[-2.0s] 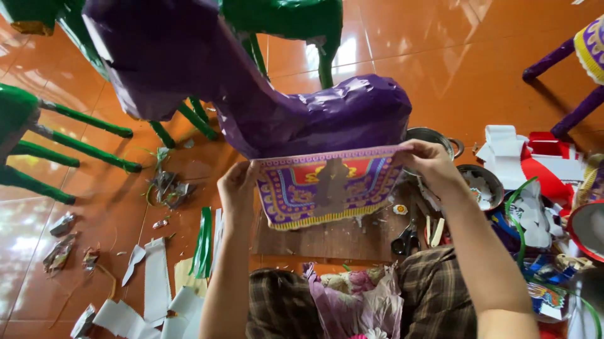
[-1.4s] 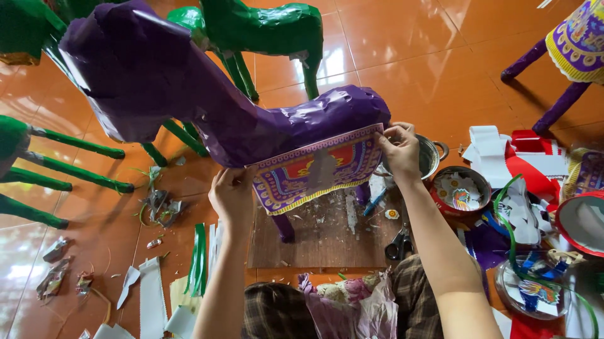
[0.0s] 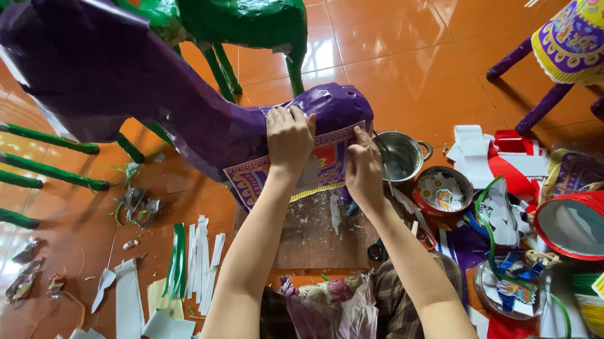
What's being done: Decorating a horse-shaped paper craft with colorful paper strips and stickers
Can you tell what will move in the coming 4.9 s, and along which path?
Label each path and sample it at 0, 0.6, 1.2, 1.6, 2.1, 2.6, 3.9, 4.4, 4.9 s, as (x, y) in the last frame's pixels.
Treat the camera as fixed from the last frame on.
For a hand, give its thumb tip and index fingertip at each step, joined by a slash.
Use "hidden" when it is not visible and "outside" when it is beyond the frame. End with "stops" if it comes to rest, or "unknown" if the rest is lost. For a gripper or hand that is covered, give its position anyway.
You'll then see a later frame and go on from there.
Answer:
ornate purple paper saddle panel: (304, 168) (302, 170) (288, 182) (288, 177) (290, 176) (290, 192) (295, 193) (286, 185) (282, 177)
left hand: (313, 113)/(291, 106) (311, 107)/(288, 97) (205, 182)/(136, 167) (215, 175)/(134, 148) (206, 214)/(194, 209) (255, 245)/(255, 250) (210, 196)/(210, 195) (201, 188)/(198, 194) (214, 175)/(129, 157)
right hand: (351, 147)/(353, 144) (358, 153)/(357, 150) (355, 214)/(352, 214) (350, 216)/(348, 216) (344, 203)/(350, 180) (341, 210)/(340, 207) (340, 214)/(341, 213) (341, 211)/(340, 204) (338, 208)/(337, 199)

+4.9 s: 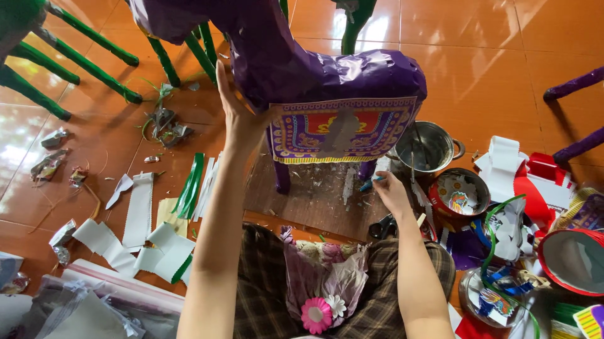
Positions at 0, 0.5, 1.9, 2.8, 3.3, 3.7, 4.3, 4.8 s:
ornate purple paper saddle panel: (340, 130) (347, 129) (354, 153) stops
small bunch of thin white paper strips: hidden hidden (226, 180) (222, 182) (201, 176) (271, 176) (297, 113) (286, 87)
left hand: (282, 108)/(218, 65) (280, 102)/(228, 52) (229, 186)/(222, 179) (215, 185)/(213, 182) (189, 170)/(186, 170) (248, 165)/(248, 152) (248, 60)/(226, 33) (267, 33)/(259, 28)
right hand: (374, 181)/(375, 174) (373, 188)/(375, 178) (363, 247)/(371, 246) (362, 251)/(373, 254) (361, 235)/(367, 237) (295, 187)/(286, 179) (267, 50)/(275, 50) (270, 24)/(278, 22)

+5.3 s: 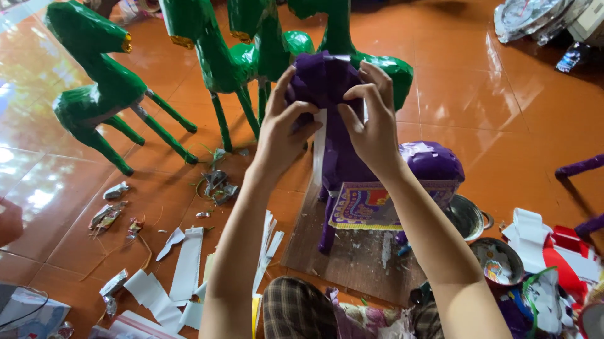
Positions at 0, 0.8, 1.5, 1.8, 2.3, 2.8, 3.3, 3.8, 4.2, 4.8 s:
small bunch of thin white paper strips: (320, 146) hidden hidden hidden hidden (288, 179) stops
colorful horse eye sticker: hidden outside outside outside outside (555, 327) (501, 299) (450, 272) (399, 246) (289, 294)
left hand: (318, 125)/(314, 114) (273, 280)/(270, 277) (266, 277)/(263, 277) (260, 276)/(257, 277) (262, 276)/(259, 278) (262, 276)/(261, 275) (267, 285)/(265, 284) (271, 283)/(268, 283) (303, 273)/(300, 261) (309, 270)/(305, 271)
right hand: (337, 109)/(347, 105) outside outside outside outside outside (431, 221)/(430, 220) (409, 226)/(415, 226) (411, 252)/(409, 252) (315, 276)/(313, 267)

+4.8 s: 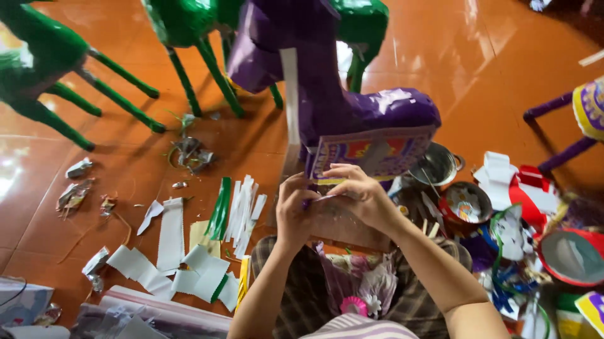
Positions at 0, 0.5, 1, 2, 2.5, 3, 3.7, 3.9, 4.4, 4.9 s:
colorful horse eye sticker: (323, 198) (298, 62) (299, 50) hidden hidden (271, 67) stops
folded bundle of yellow paper strips: (243, 278) (243, 278) (243, 278) (243, 278) (185, 292) (191, 251) (294, 276) (295, 281) (295, 274) (248, 274)
left hand: (322, 197)/(319, 197) (292, 89)/(251, 51) (300, 62)/(248, 1) (149, 308)/(143, 306) (233, 286)/(214, 278) (232, 255)/(233, 243) (315, 266)/(306, 246) (314, 269)/(307, 248) (296, 264)/(298, 244) (240, 264)/(243, 256)
right hand: (329, 201)/(326, 193) (309, 57)/(326, 62) (312, 46)/outside (397, 226)/(398, 230) (400, 228)/(399, 229) (313, 277)/(311, 276) (316, 253)/(317, 252) (319, 258)/(315, 255) (316, 253)/(312, 251) (320, 267)/(315, 253)

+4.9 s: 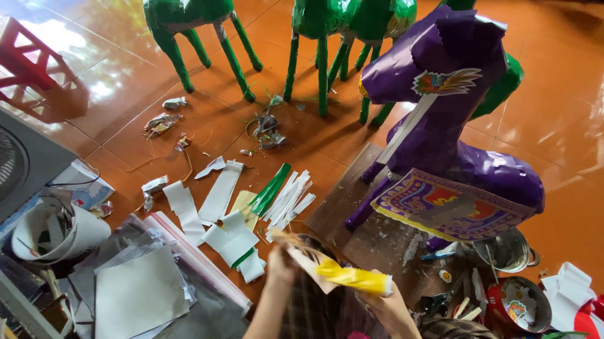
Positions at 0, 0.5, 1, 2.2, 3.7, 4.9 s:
yellow serrated strip with white back: (354, 278) (283, 253) (349, 247) (340, 277) (367, 265) (370, 251)
folded bundle of yellow paper strips: (304, 261) (282, 245) (321, 282) (239, 255) (239, 267) (239, 267)
wooden glue stick: (492, 264) (492, 264) (492, 264) (492, 264) (509, 277) (386, 242)
left hand: (286, 247)/(291, 241) (277, 243)/(284, 226) (323, 273)/(337, 260) (267, 264)/(264, 236) (366, 269)/(362, 272) (376, 282)/(364, 269)
right hand: (362, 292)/(362, 276) (325, 288)/(325, 264) (340, 245)/(341, 252) (350, 283)/(352, 263) (502, 297)/(504, 288) (394, 266)/(390, 258)

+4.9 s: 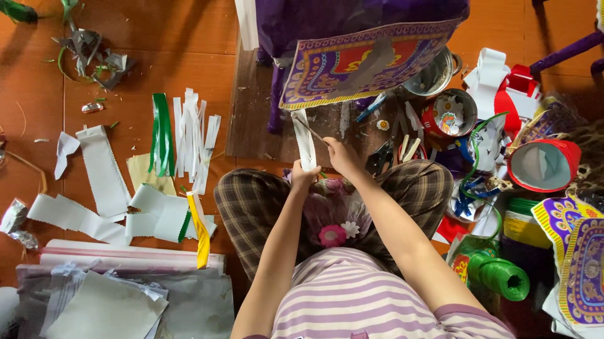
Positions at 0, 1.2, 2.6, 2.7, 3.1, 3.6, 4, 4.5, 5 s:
wooden glue stick: (312, 131) (328, 148) (335, 166) (336, 172) (345, 183) (429, 81) (422, 117) (316, 147) (314, 112)
left hand: (323, 164)/(307, 158) (316, 168)/(308, 162) (313, 167)/(313, 160) (313, 167)/(312, 159) (318, 168)/(314, 160) (308, 153)/(306, 154) (302, 159)/(301, 156) (304, 151)/(302, 156) (307, 156)/(308, 155)
right hand: (331, 148)/(323, 142) (351, 173)/(337, 159) (361, 191)/(352, 180) (363, 199)/(353, 189) (367, 201)/(358, 193) (435, 90)/(431, 90) (437, 144)/(430, 143) (341, 170)/(326, 158) (325, 134)/(323, 126)

